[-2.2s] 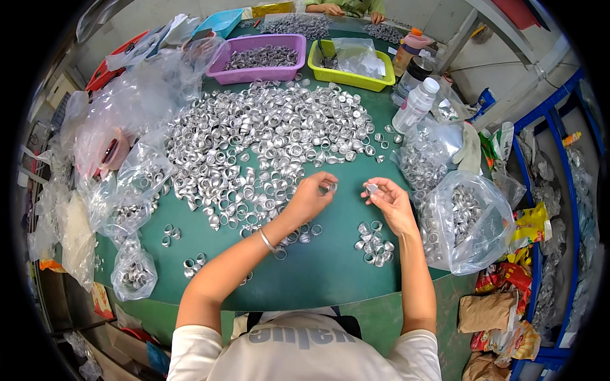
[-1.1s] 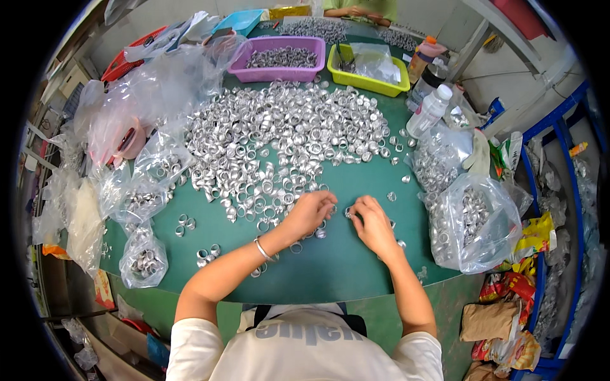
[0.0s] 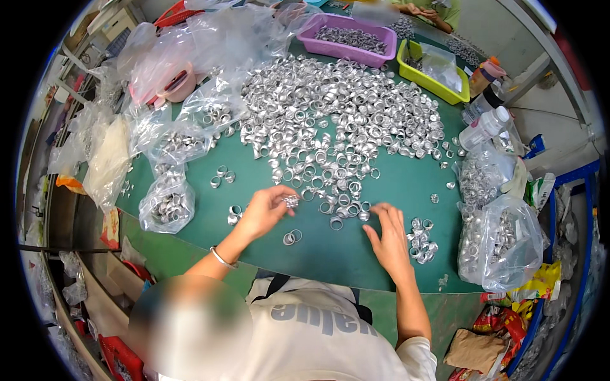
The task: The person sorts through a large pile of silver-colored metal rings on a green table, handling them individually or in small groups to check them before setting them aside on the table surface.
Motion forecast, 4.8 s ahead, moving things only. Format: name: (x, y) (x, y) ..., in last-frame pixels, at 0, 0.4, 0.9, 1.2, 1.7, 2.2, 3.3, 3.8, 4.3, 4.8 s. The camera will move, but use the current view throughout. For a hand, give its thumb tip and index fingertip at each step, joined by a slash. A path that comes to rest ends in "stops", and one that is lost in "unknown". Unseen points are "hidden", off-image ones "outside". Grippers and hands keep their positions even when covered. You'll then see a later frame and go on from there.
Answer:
handful of silver rings: (291, 201) (289, 212) (312, 194) (313, 186) (327, 216) (339, 227) (353, 235) (379, 222) (448, 201) (436, 196)
left hand: (289, 203)/(298, 198) (284, 214)/(296, 206) (308, 198)/(315, 188) (307, 192)/(313, 179) (325, 219)/(340, 206) (348, 213)/(356, 211) (358, 218)/(375, 223) (387, 220)/(393, 209) (382, 219)/(395, 212) (359, 208)/(368, 183)
right hand: (362, 230)/(368, 211) (351, 220)/(351, 206) (339, 194)/(338, 188) (343, 194)/(338, 183) (344, 214)/(341, 209) (378, 204)/(376, 189) (400, 208)/(406, 198) (392, 210)/(381, 199) (433, 191)/(432, 192) (423, 197)/(432, 186)

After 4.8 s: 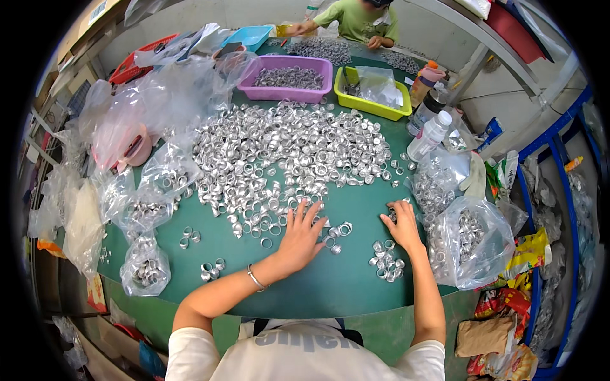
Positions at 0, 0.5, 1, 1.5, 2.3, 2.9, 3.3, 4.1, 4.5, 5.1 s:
left hand: (321, 245)/(324, 220) (320, 245)/(316, 206) (310, 237)/(314, 217) (309, 205)/(317, 198) (303, 177)/(309, 174) (313, 176)/(322, 161) (287, 204)/(298, 193) (319, 159)/(323, 154) (303, 201)/(304, 190) (284, 190)/(287, 185)
right hand: (382, 219)/(389, 206) (377, 215)/(385, 196) (338, 191)/(340, 190) (346, 184)/(350, 179) (338, 173)/(342, 167) (339, 189)/(331, 168) (331, 214)/(320, 207) (364, 179)/(357, 181) (331, 195)/(333, 190) (335, 206)/(336, 202)

